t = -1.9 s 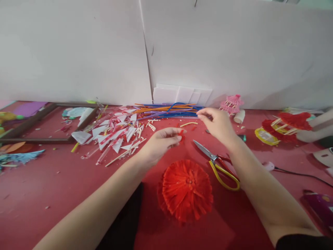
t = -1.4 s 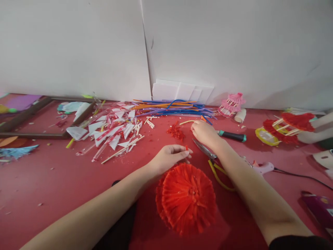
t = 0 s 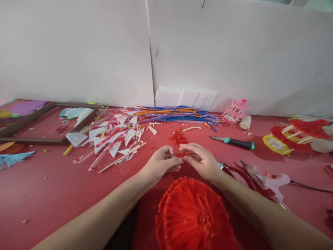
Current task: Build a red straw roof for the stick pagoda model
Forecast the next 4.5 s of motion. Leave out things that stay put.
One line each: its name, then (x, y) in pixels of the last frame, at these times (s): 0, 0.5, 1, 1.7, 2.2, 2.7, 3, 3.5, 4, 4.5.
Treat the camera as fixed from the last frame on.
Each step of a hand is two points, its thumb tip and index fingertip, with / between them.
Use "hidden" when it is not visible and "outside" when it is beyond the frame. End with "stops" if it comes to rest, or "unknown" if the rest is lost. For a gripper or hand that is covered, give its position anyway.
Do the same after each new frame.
red-roofed stick pagoda model: (194, 216) (194, 216) (194, 216) (194, 216) (176, 189) (162, 159) (155, 145) (154, 141) stops
small red straw piece: (183, 155) (180, 157) (182, 155) (193, 143) (193, 142) (192, 142) (192, 142) (192, 143) (189, 146) (184, 152)
left hand: (188, 159)/(173, 155) (185, 157)/(174, 154) (180, 158)/(182, 159) (191, 197)/(198, 164) (166, 218)/(191, 158) unknown
right hand: (184, 156)/(179, 150) (184, 159)/(179, 159) (186, 158)/(181, 158) (193, 142)/(191, 146) (194, 141)/(194, 144) (193, 141)/(193, 144) (193, 142)/(193, 145) (193, 143)/(193, 145) (189, 146)/(189, 149) (185, 154)/(184, 155)

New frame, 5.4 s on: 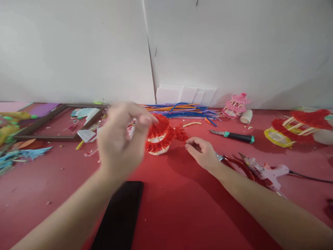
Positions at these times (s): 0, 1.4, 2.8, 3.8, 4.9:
small red straw piece: (185, 144) (177, 164) (177, 156) (180, 158) (180, 158)
left hand: (153, 119)/(157, 130) (187, 169)/(178, 167) (180, 159)/(177, 163) (182, 159)/(180, 162) (178, 160)/(181, 163)
right hand: (186, 145)/(185, 147) (181, 163)/(179, 165) (181, 158)/(177, 158) (182, 160)/(177, 162) (184, 158)/(183, 162)

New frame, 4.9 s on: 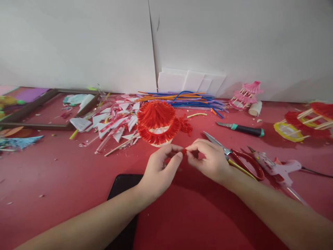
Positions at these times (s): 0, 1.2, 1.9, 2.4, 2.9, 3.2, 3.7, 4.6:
small red straw piece: (184, 151) (180, 150) (182, 153) (182, 151) (182, 146) (182, 146) (183, 144) hidden
left hand: (183, 153)/(185, 156) (185, 147)/(180, 156) (189, 153)/(182, 159) (187, 152)/(181, 157) (181, 147)/(181, 149) (180, 148)/(182, 149) (181, 148)/(186, 147) unknown
right hand: (188, 151)/(188, 156) (185, 155)/(180, 153) (182, 157)/(183, 156) (187, 154)/(181, 154) (186, 153)/(180, 150) (187, 151)/(180, 149) (188, 147)/(182, 145) (187, 155)/(176, 151)

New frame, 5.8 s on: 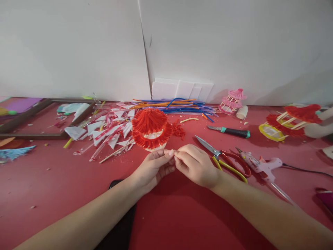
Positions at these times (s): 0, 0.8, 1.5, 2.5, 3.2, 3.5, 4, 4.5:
bunch of blue, orange and purple straws: (174, 107) (174, 107) (174, 107) (174, 107) (172, 100) (172, 100) (173, 101) (171, 106)
left hand: (176, 153)/(173, 158) (182, 165)/(179, 173) (173, 153)/(171, 167) (180, 166)/(180, 176) (182, 174)/(182, 180) stops
right hand: (177, 157)/(173, 160) (180, 164)/(182, 169) (188, 165)/(188, 160) (164, 105)/(161, 102) (177, 101)/(178, 96) unknown

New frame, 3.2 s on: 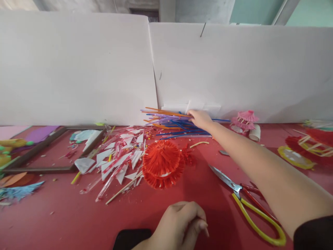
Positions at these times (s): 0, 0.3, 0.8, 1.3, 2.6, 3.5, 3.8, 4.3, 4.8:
small red straw piece: hidden hidden hidden hidden hidden (198, 196) (202, 195) (203, 200) (205, 203)
bunch of blue, orange and purple straws: (182, 122) (183, 123) (184, 123) (182, 128) (187, 131) stops
left hand: (205, 221)/(206, 231) (202, 219)/(203, 230) (203, 218)/(204, 229) (202, 218)/(204, 231) (198, 198)/(194, 211) (202, 198)/(198, 186) (204, 200)/(198, 193) (204, 202)/(201, 196) (207, 206)/(201, 196)

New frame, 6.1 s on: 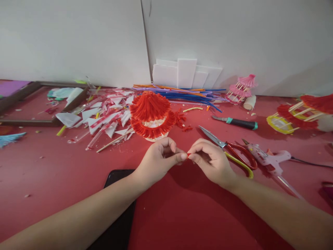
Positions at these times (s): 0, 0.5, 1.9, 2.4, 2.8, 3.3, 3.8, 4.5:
left hand: (191, 156)/(173, 153) (189, 157)/(178, 150) (190, 155)/(183, 161) (193, 157)/(183, 164) (190, 161)/(184, 169) (177, 155)/(184, 146) (205, 159)/(192, 135) (168, 118)/(155, 100)
right hand: (189, 155)/(189, 158) (189, 152)/(189, 155) (186, 159)/(186, 157) (188, 155)/(188, 161) (186, 154)/(187, 161) (190, 118)/(192, 117) (190, 109)/(184, 105) (170, 119)/(168, 108)

